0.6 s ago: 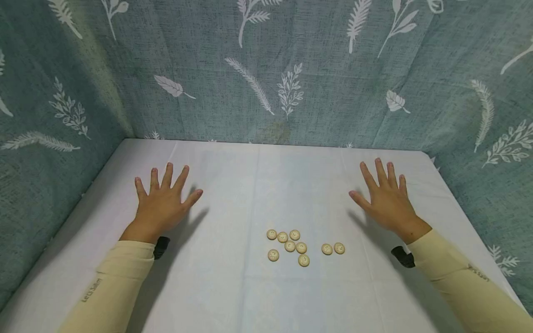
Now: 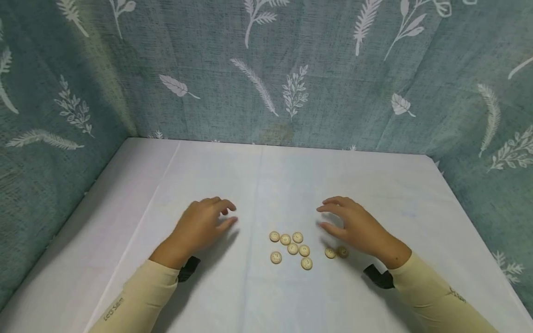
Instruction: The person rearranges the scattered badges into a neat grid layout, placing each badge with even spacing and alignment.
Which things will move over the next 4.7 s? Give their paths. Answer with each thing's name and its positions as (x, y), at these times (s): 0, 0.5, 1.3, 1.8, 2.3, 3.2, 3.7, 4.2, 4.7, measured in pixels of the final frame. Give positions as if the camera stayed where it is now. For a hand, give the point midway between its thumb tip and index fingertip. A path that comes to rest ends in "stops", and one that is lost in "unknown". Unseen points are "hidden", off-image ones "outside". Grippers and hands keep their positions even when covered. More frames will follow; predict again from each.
left hand: (228, 216) (269, 259) stops
right hand: (314, 216) (287, 232) (286, 237) (288, 238) (290, 238) stops

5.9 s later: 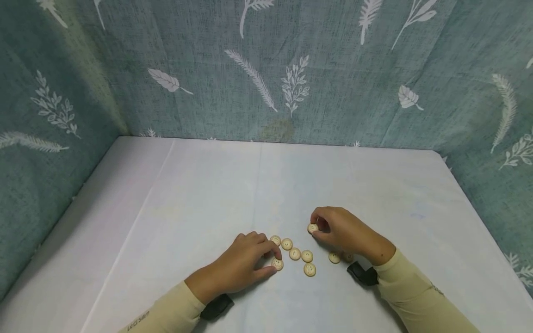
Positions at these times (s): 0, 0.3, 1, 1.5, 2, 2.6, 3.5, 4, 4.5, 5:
right hand: (305, 230) (307, 227) (308, 225) (308, 225) (308, 225) (306, 225) (300, 235) (294, 246) (289, 251) (289, 254)

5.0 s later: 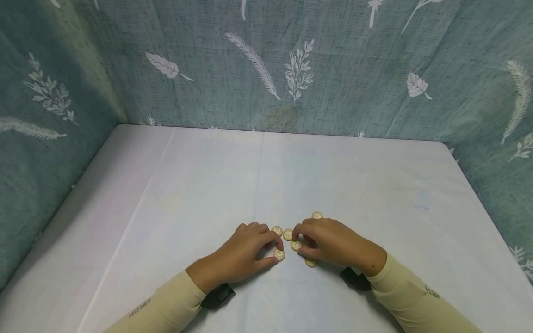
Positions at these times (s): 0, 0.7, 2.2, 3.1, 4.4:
round cream badge: (296, 245) (296, 244) (296, 243) (297, 238) (299, 233)
right hand: (291, 246) (291, 245) (290, 242) (290, 237) (292, 234)

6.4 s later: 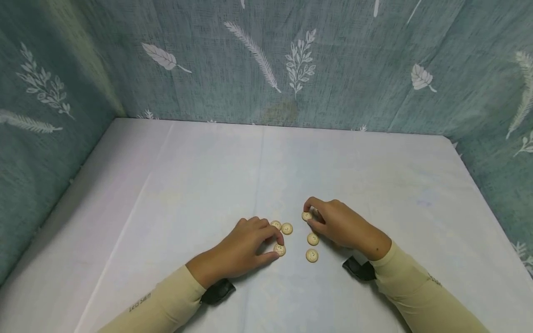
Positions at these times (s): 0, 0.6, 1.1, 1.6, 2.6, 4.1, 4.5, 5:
right hand: (299, 218) (298, 216) (297, 214) (297, 213) (294, 218) (285, 230) stops

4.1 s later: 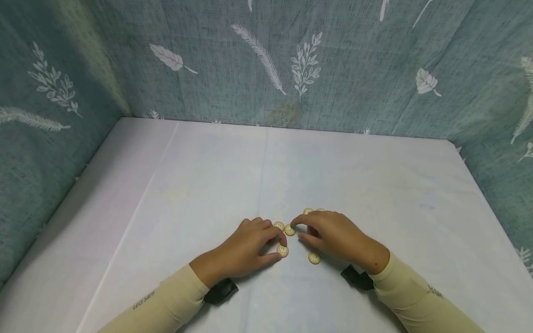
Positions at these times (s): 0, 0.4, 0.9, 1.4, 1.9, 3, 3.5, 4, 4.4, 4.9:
round cream badge: (290, 230) (290, 230) (290, 231) (292, 235) (295, 240) (296, 238) (297, 238) (299, 237) (303, 232) (306, 229)

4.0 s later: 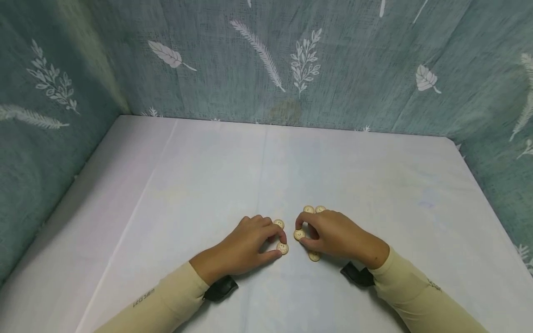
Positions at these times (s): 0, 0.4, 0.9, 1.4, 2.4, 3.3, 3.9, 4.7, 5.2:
round cream badge: (299, 235) (302, 230) (306, 227) (309, 223) (316, 216) (324, 213) (332, 213) stops
right hand: (292, 235) (295, 232) (298, 229) (301, 224) (310, 216) (318, 213) (324, 213) stops

